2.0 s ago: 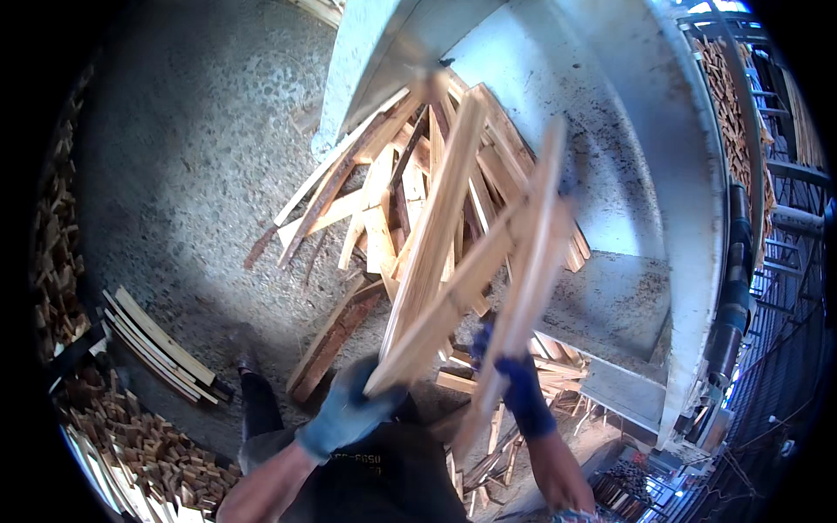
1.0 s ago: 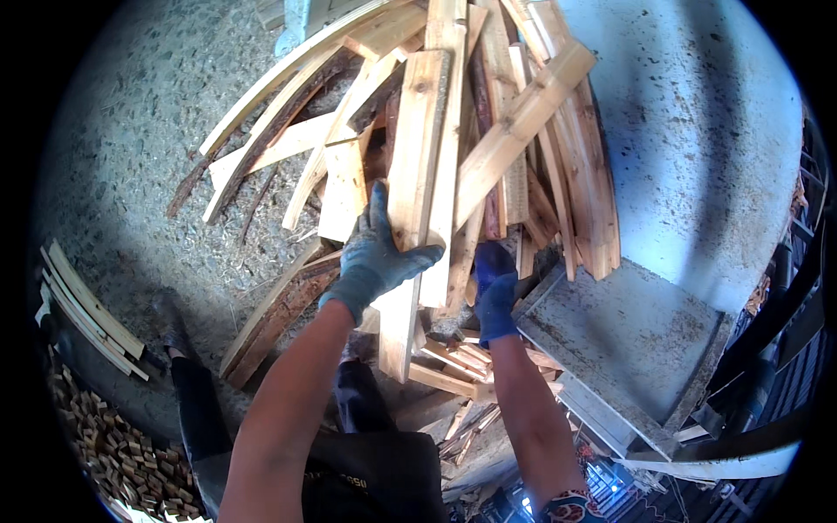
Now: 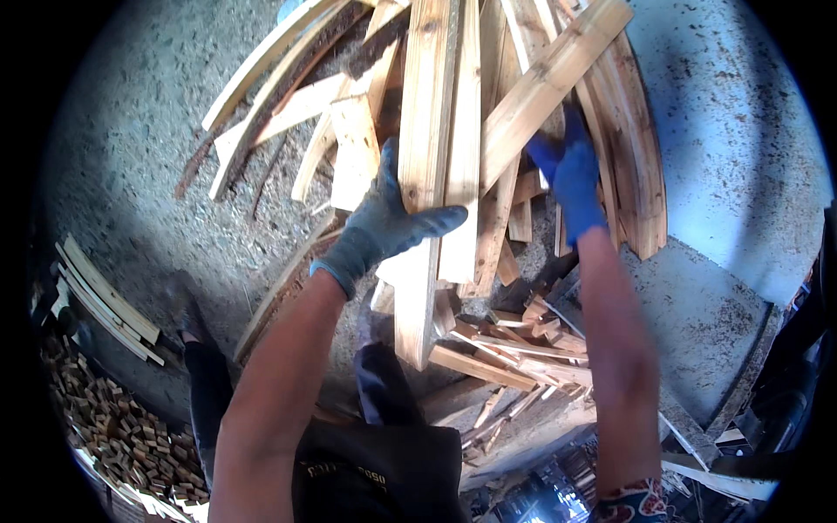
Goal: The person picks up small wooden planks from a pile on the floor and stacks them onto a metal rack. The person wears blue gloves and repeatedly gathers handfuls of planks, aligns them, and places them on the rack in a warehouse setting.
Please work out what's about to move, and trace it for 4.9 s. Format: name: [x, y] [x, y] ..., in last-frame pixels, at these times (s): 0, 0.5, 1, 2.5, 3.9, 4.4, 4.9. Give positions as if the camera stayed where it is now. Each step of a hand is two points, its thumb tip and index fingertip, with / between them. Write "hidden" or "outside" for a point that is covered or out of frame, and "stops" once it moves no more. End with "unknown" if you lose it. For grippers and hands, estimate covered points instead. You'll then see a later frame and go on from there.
bundle of pale wooden planks: [434, 150] [430, 162] [419, 273] [341, 359] hidden [306, 376] [287, 473]
wide reddish-brown plank: hidden [557, 159] [557, 159] [535, 398] hidden hidden hidden
left hand: [457, 217]/[395, 149] [422, 200]/[405, 159] [411, 403]/[390, 327] [328, 431]/[341, 409] [292, 358]/[321, 353] [287, 387]/[315, 373] [305, 506]/[301, 467]
right hand: [526, 134]/[563, 107] [493, 224]/[484, 207] [479, 430]/[467, 394] outside/[576, 518] unknown

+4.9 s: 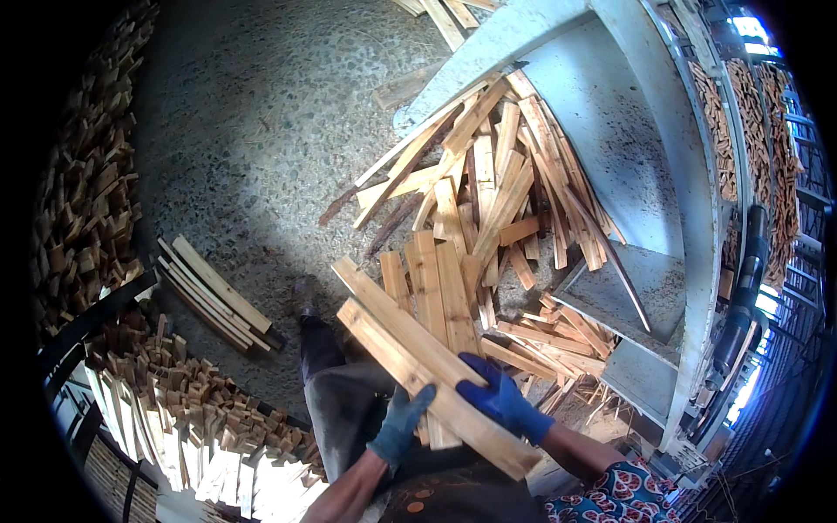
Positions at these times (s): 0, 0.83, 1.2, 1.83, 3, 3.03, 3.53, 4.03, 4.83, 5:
bundle of pale wooden planks: [425, 360] [345, 321] [359, 307] [374, 324] hidden hidden hidden hidden hidden hidden
left hand: [429, 387]/[421, 373] [354, 369]/[349, 359] [358, 340]/[376, 339] [397, 349]/[374, 341] unknown
right hand: [461, 386]/[469, 354] [371, 367]/[383, 346] [375, 327]/[373, 315] [419, 363]/[414, 353] unknown

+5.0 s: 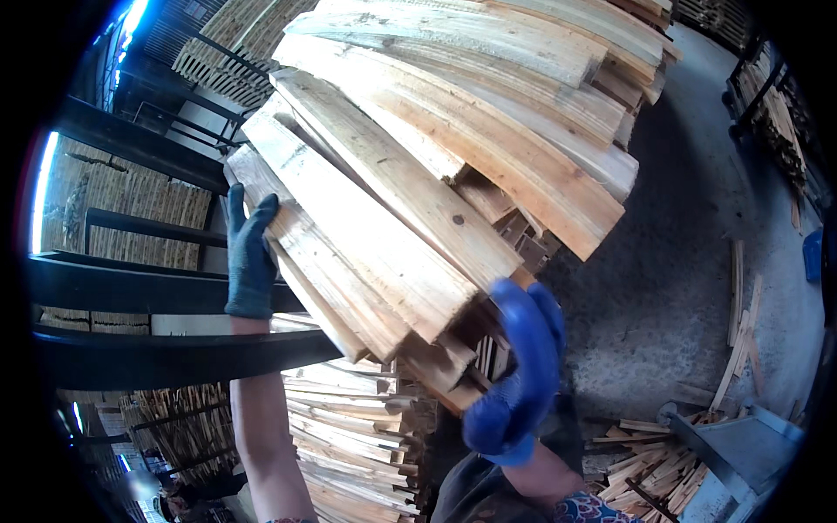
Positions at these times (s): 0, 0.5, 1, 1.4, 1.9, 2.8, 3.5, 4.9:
bundle of pale wooden planks: [373, 229] [323, 192] [330, 179] [325, 181] [336, 147] hidden hidden hidden
left hand: [270, 204]/[249, 188] [257, 201]/[242, 193] [267, 191]/[249, 184] [267, 201]/[248, 193] [288, 219]/[298, 202] [469, 389]/[481, 388] [576, 487]/[577, 484] [592, 508]/[592, 492]
right hand: [467, 400]/[491, 311] [368, 303]/[369, 239] [635, 187]/[664, 132] [503, 108]/[570, 70] [636, 403]/[641, 386] outside outside [614, 496]/[626, 483]

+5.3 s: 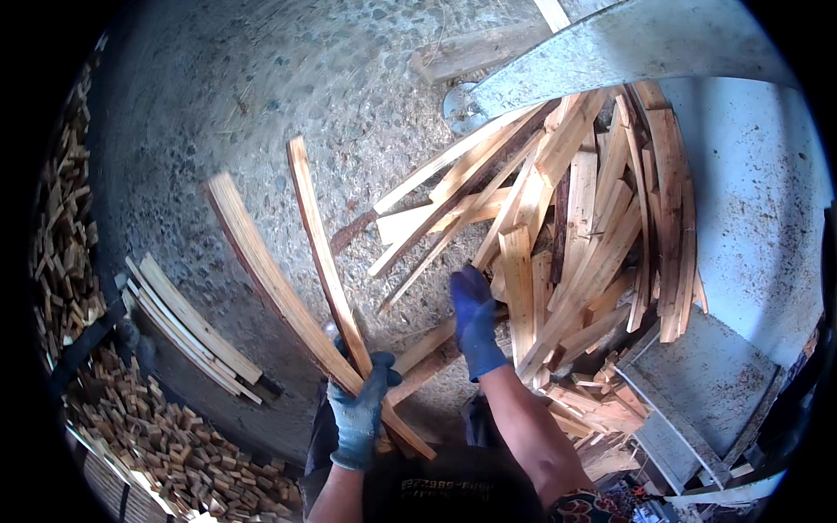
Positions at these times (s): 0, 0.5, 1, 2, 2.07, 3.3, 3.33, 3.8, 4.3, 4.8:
bunch of bark-edged wood strips: [314, 320] [405, 157] [406, 210] [405, 440] [402, 451] [480, 480] [476, 476] [485, 508] hidden hidden
long thin wood strips: [451, 216] [463, 207] [458, 220] [500, 466] [494, 475] hidden hidden hidden hidden hidden
pale flat plank: [464, 150] [464, 150] [464, 150] [420, 348] [418, 368] [392, 364] stops
left hand: [384, 367]/[357, 339] [403, 205]/[387, 166] [420, 233]/[407, 227] [432, 456]/[432, 435] [431, 470]/[428, 451] [485, 476]/[481, 470] [483, 470]/[480, 463] [484, 507]/[475, 498] outside/[490, 517] [430, 481]/[438, 465]
right hand: [454, 283]/[461, 268] [425, 260]/[431, 254] [419, 249]/[410, 238] [505, 514]/[479, 493] [500, 516]/[474, 497] [484, 514]/[467, 504] [480, 510]/[463, 499] outside outside [491, 444]/[502, 429]

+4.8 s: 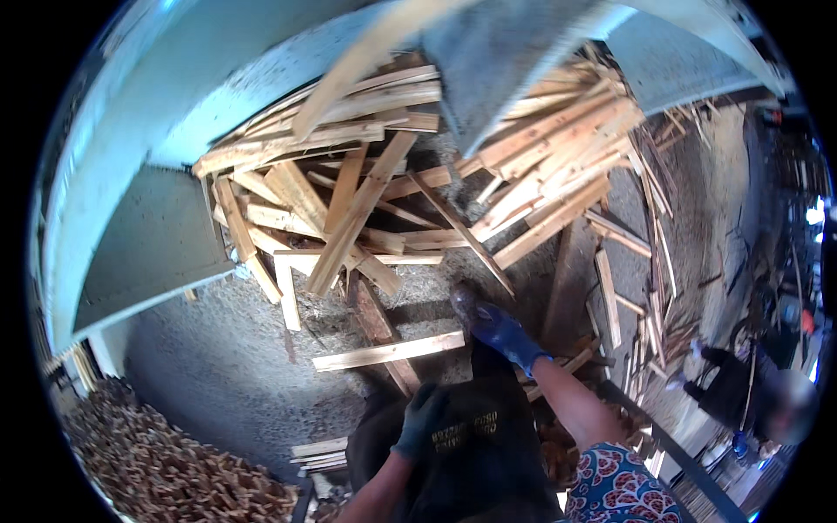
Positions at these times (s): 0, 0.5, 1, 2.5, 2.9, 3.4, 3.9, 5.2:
thin wooden stick: [460, 231] [468, 229] [457, 270] hidden hidden hidden hidden hidden
handful of long pale planks: [360, 212] [360, 212] [360, 212] [306, 214] [341, 202] [353, 251] [392, 381] [357, 351]
orange-brown plank: [345, 187] [345, 187] [345, 187] [345, 187] [373, 196] [376, 215] [437, 362] [344, 328]
left hand: [443, 403]/[438, 387] [412, 382]/[409, 367] [309, 306]/[305, 294] [329, 248]/[312, 241] [365, 245]/[342, 239] [376, 273]/[381, 266] [492, 466]/[499, 443] [402, 385]/[405, 380]
right hand: [476, 329]/[481, 306] [459, 223]/[467, 209] [449, 251]/[452, 228] [431, 224]/[425, 215] [378, 233]/[381, 224] [404, 248]/[404, 250] [509, 451]/[515, 431] [412, 334]/[394, 301]

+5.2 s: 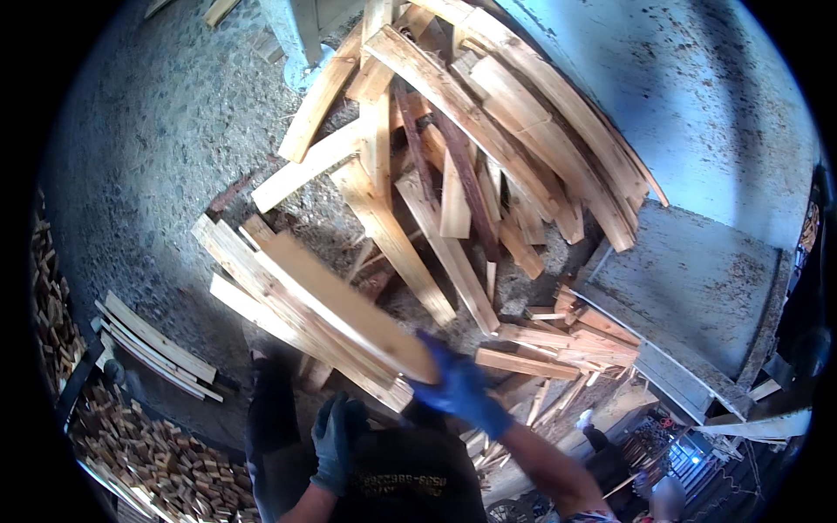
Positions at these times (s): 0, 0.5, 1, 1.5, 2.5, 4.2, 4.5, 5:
orange-brown plank: [347, 303] [308, 272] [308, 272] [308, 272] hidden hidden hidden hidden
light wooden plank: [456, 190] [460, 187] [453, 263] [307, 300] hidden hidden hidden hidden
pair of short wooden planks: [421, 248] [421, 248] [421, 248] [421, 248] [327, 293] [209, 273] stops
yellowish knotty plank: [314, 162] [314, 162] [314, 162] [314, 162] [314, 162] [314, 162] [319, 173] [367, 240]
left hand: [341, 406]/[341, 398] [318, 373]/[335, 363] [291, 364]/[309, 349] [277, 376]/[283, 356] [298, 370]/[301, 347] [267, 351]/[282, 329] [269, 345]/[282, 323] [264, 347]/[257, 320]
right hand: [412, 379]/[423, 331] [440, 220]/[477, 214] [550, 460]/[544, 437] [435, 313]/[463, 273] [395, 364]/[410, 309] [342, 211]/[351, 211] [358, 165]/[360, 167] [339, 303]/[346, 306]

